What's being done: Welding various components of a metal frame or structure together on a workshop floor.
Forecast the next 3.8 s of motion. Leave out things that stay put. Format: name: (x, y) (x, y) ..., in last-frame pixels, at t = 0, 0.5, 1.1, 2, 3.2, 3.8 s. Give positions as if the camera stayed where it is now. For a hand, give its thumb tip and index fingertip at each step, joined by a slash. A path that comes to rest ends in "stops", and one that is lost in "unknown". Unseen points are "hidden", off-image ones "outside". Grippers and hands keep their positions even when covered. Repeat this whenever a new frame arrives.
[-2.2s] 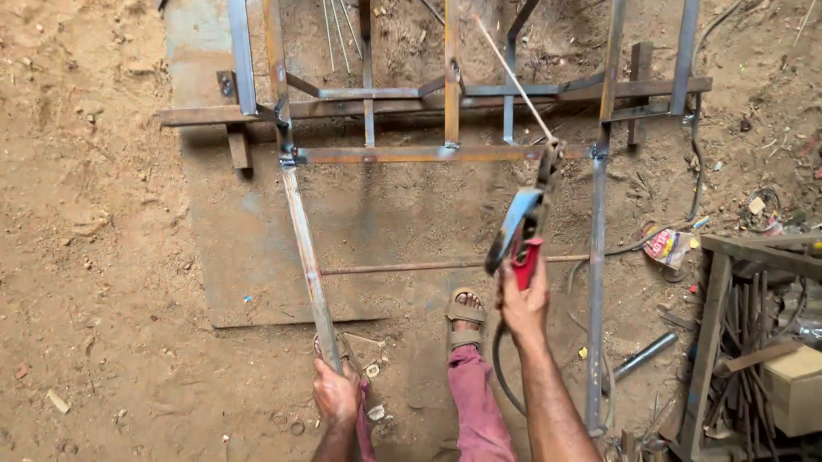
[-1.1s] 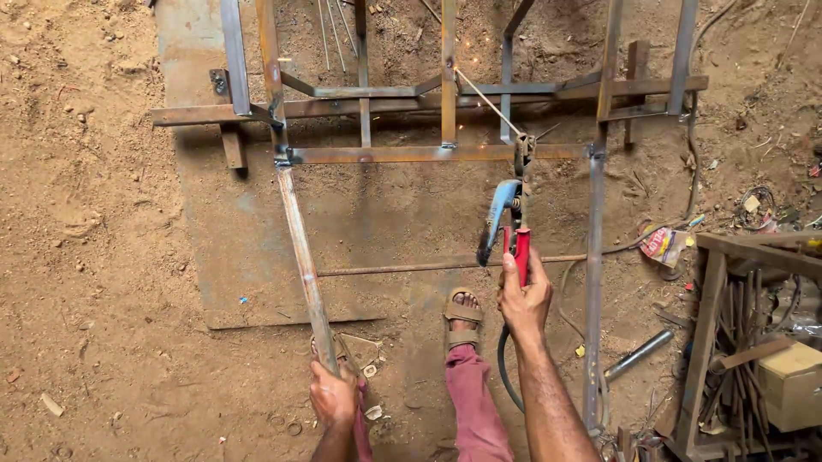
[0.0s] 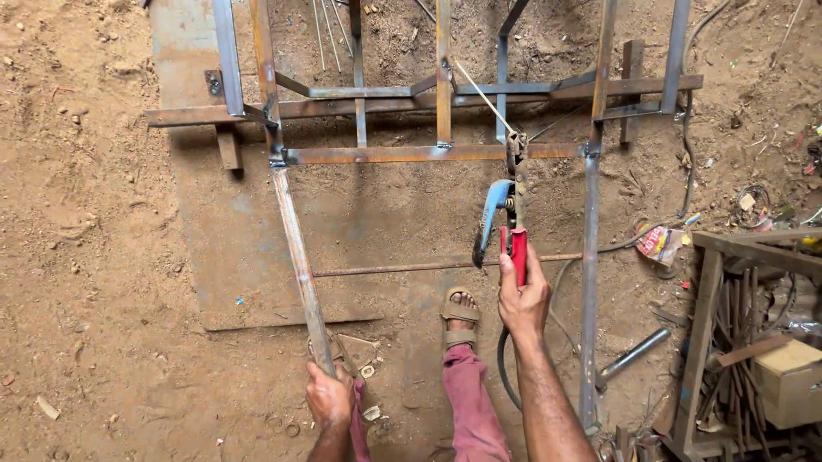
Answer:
red-handled electrode holder with welding rod: (512, 216) (514, 216) (514, 216) (512, 216) (513, 219) (535, 233)
right hand: (504, 256)/(520, 240) (505, 255)/(518, 243) (506, 256)/(515, 244) (506, 256)/(521, 239) (506, 260)/(521, 244) (514, 275)/(518, 267)

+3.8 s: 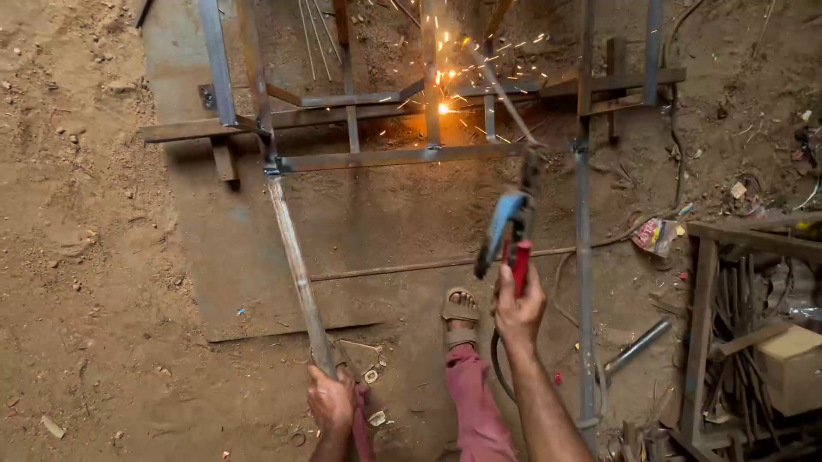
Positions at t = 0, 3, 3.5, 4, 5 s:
red-handled electrode holder with welding rod: (520, 225) hidden hidden outside (550, 4)

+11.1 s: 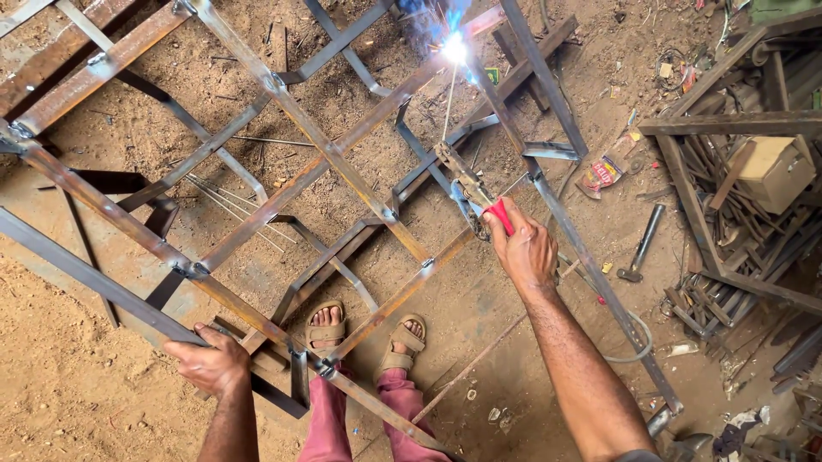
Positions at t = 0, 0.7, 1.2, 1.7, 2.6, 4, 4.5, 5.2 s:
red-handled electrode holder with welding rod: (475, 194) (485, 194) (446, 254) (446, 248) stops
right hand: (488, 217)/(507, 198) (487, 225)/(495, 214) (450, 277)/(437, 271) (450, 268)/(435, 265) stops

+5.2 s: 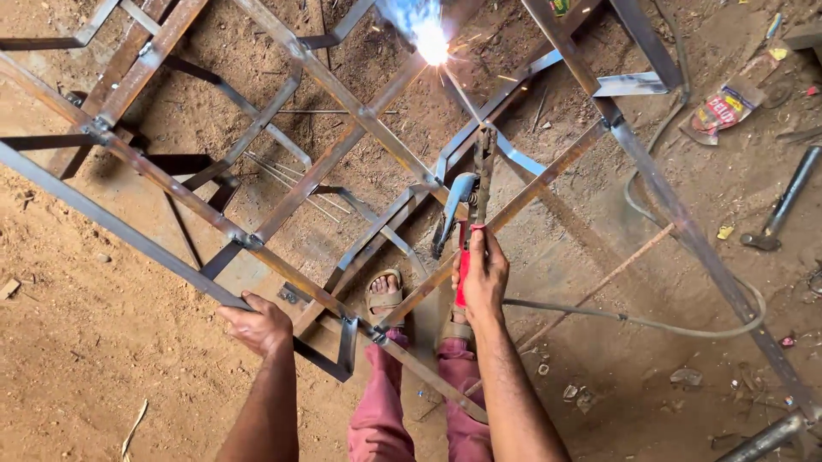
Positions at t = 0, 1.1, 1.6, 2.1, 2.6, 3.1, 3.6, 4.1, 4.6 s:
red-handled electrode holder with welding rod: (475, 212) (455, 212) stops
right hand: (479, 232)/(462, 232) (473, 261)/(484, 225) stops

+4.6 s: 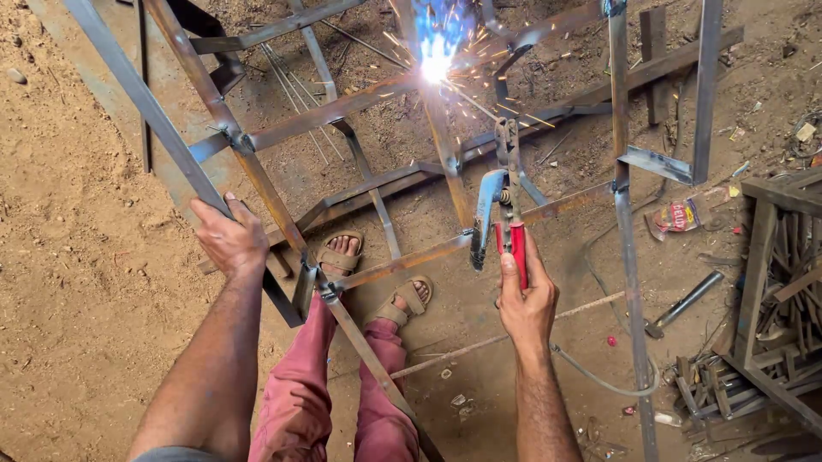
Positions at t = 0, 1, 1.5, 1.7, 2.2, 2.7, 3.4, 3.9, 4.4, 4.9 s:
red-handled electrode holder with welding rod: (507, 207) (506, 209) (505, 209) (505, 209) (505, 209) (421, 232) (391, 233) stops
right hand: (505, 255)/(524, 228) (505, 256)/(524, 230) (505, 257)/(524, 230) (504, 257)/(521, 230) (502, 257)/(520, 230) (433, 276)/(456, 256) (407, 269)/(419, 249) stops

